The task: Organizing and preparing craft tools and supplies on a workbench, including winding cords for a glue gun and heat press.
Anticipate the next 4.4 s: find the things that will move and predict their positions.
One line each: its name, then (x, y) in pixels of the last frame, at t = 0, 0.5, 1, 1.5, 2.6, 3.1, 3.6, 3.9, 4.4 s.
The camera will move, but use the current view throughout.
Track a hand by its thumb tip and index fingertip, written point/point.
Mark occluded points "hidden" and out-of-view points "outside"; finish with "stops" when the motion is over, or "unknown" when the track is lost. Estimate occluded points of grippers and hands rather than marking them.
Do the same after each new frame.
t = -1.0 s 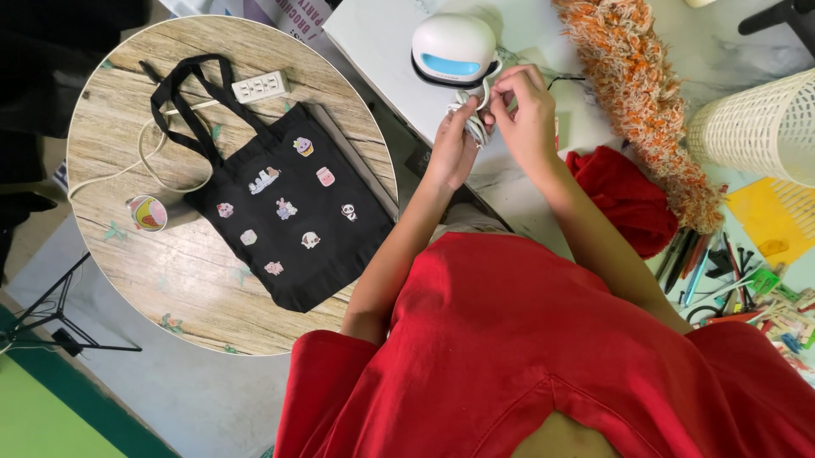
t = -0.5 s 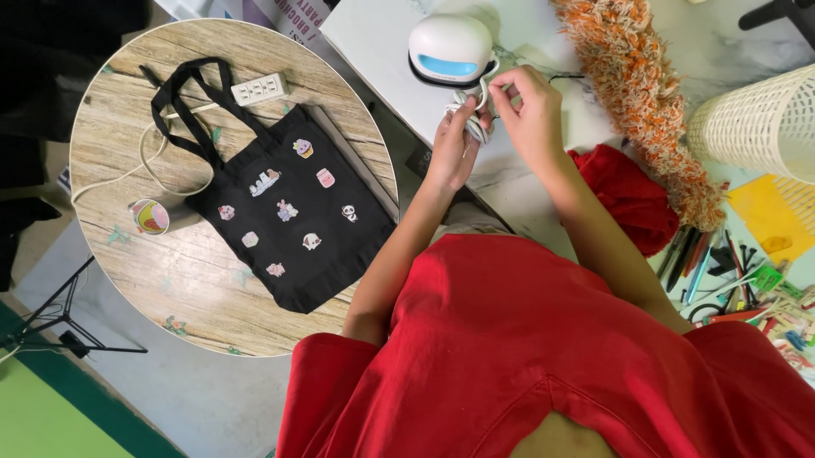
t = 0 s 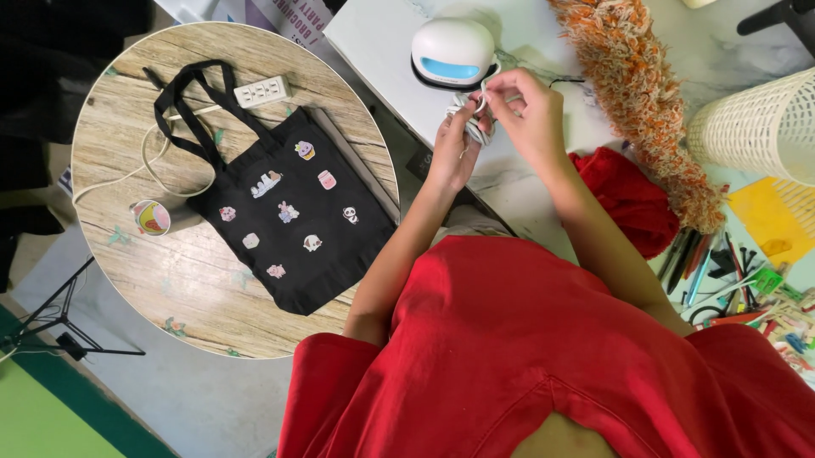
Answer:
right hand: (487, 93)/(490, 86) (483, 95)/(489, 82) (488, 99)/(493, 88) (480, 103)/(478, 94) (482, 85)/(488, 84) (473, 143)/(470, 135) (474, 145)/(469, 137) stops

